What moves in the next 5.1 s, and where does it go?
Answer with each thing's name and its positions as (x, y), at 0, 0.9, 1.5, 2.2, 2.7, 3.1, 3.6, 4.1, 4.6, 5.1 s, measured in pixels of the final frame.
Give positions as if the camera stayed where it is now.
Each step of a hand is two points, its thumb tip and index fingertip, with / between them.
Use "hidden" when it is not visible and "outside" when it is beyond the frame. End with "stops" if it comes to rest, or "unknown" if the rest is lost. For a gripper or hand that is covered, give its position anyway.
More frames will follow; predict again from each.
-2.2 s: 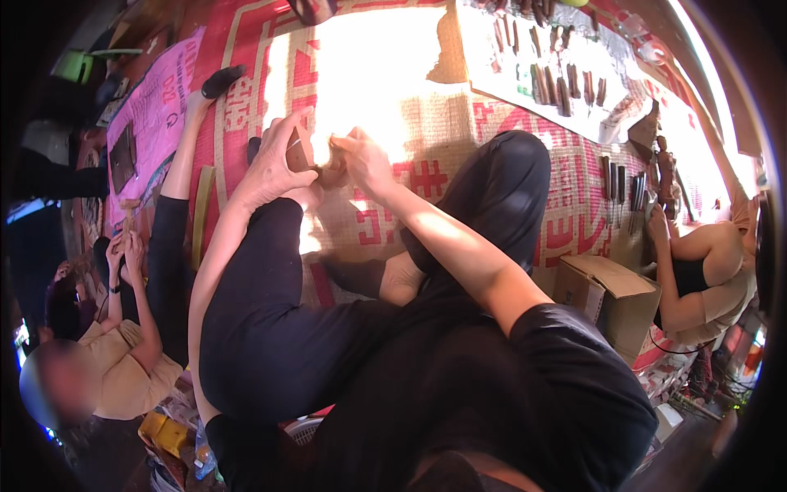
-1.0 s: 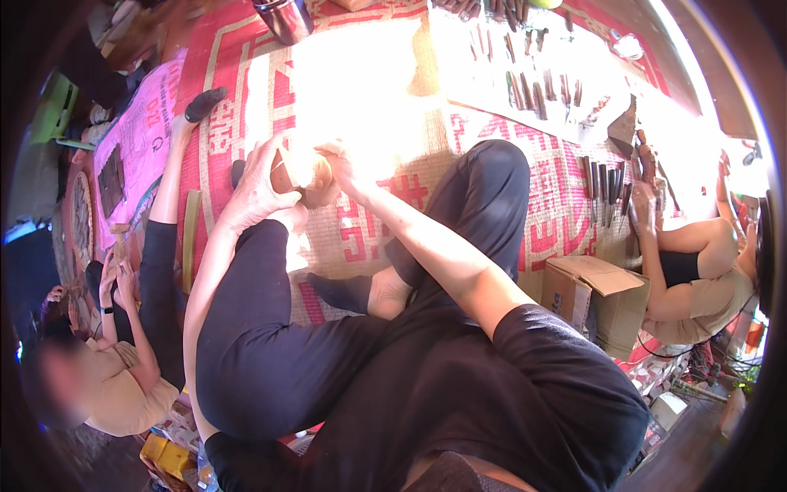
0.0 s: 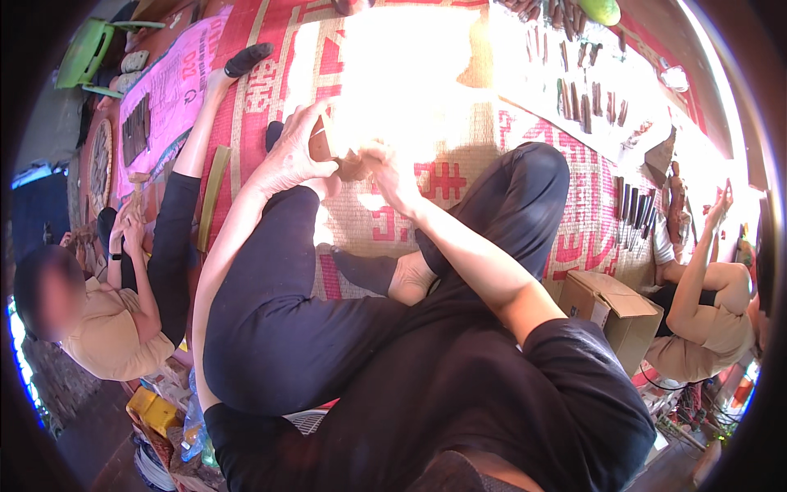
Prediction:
small piece of sandpaper: (358, 157) (366, 155) (365, 124) (353, 160) (367, 141) (361, 136) (354, 133) (354, 142) (364, 146) (374, 128)
right hand: (362, 156)/(352, 151) (368, 143)/(356, 146) (367, 125)/(356, 119) (362, 151)/(347, 148) (374, 137)/(365, 132) (368, 146)/(360, 139) (357, 142)/(349, 139) (355, 157)/(353, 154) (366, 145)/(358, 147) (372, 125)/(361, 126)

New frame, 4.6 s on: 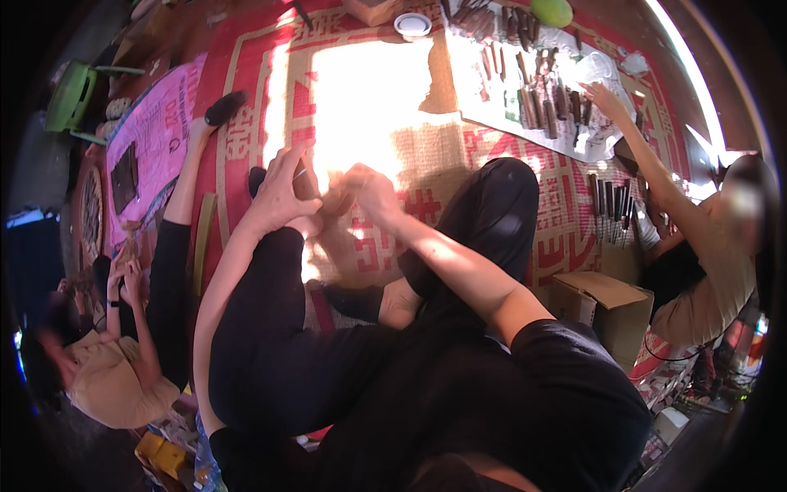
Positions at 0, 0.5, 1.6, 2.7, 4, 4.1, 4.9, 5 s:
small piece of sandpaper: (342, 184) (350, 166) (337, 186) (350, 164) (344, 164) (338, 166) (348, 162) (341, 175)
right hand: (344, 183)/(337, 186) (348, 164)/(338, 165) (343, 170)/(331, 173) (343, 162)/(336, 164) (345, 162)/(334, 164) (343, 161)/(332, 162) (346, 163)/(335, 162) (344, 172)/(336, 173)

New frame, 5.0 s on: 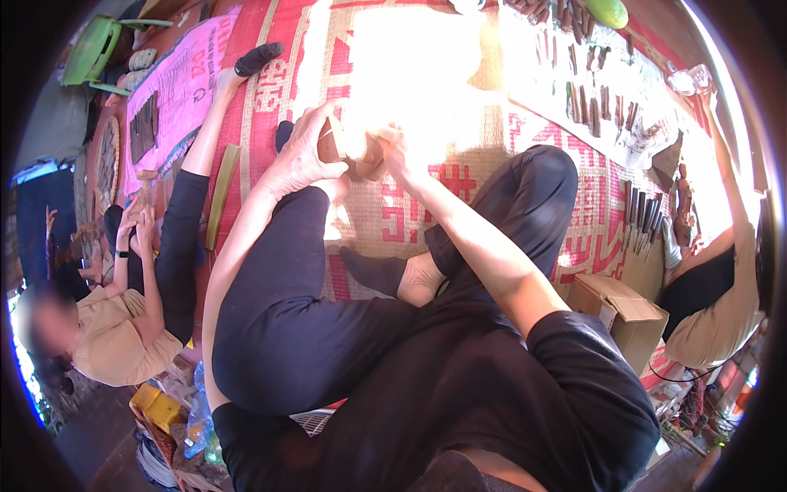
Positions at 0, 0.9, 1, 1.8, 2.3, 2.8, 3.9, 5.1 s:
small piece of sandpaper: (373, 139) (378, 137) (389, 144) (385, 132) (392, 131) (388, 131) (398, 135) (380, 154)
right hand: (377, 137)/(368, 137) (376, 132)/(368, 132) (383, 134)/(373, 142) (384, 127)/(379, 126) (391, 130)/(385, 128) (386, 131)/(380, 129) (396, 138)/(390, 134) (384, 152)/(374, 152)

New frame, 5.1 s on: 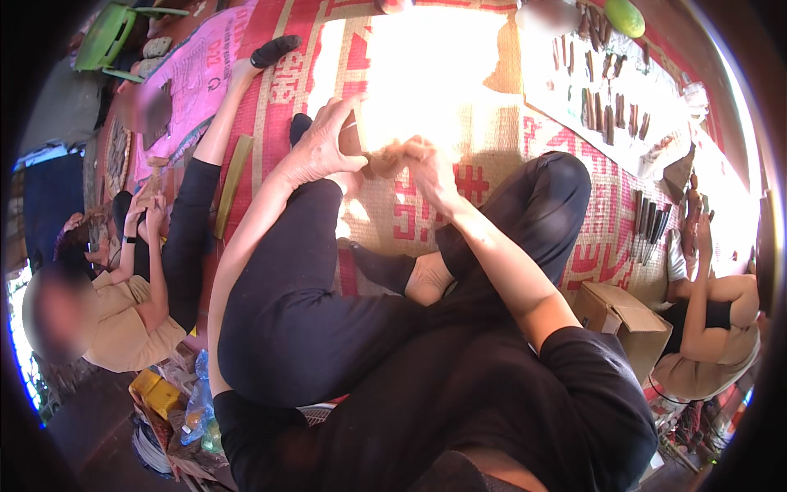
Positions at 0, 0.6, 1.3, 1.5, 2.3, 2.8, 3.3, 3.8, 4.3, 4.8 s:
small piece of sandpaper: (397, 150) (403, 129) (401, 144) (409, 139) (397, 148) (407, 140) (412, 126) (400, 135) (415, 135) (400, 130)
right hand: (401, 149)/(392, 148) (404, 123)/(395, 125) (404, 135)/(389, 139) (407, 135)/(394, 135) (405, 138)/(392, 139) (408, 132)/(394, 135) (407, 127)/(394, 129) (399, 137)/(389, 139) (419, 136)/(408, 130) (400, 134)/(392, 131)

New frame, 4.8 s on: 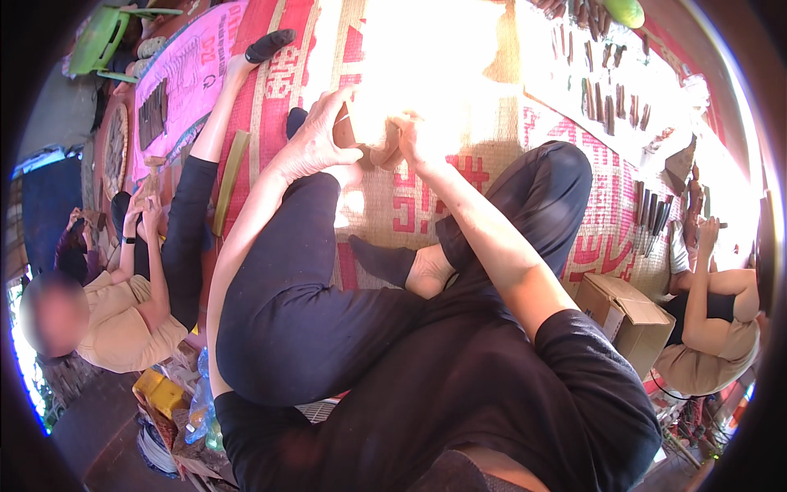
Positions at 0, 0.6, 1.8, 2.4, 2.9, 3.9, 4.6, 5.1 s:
small piece of sandpaper: (396, 122) (385, 142) (386, 137) (395, 120) (398, 122) (403, 131) (402, 116) (399, 111)
left hand: (356, 152)/(357, 85) (355, 152)/(354, 87) (356, 153)/(353, 87) (356, 151)/(357, 86) (355, 154)/(354, 111) (364, 152)/(366, 90) stops

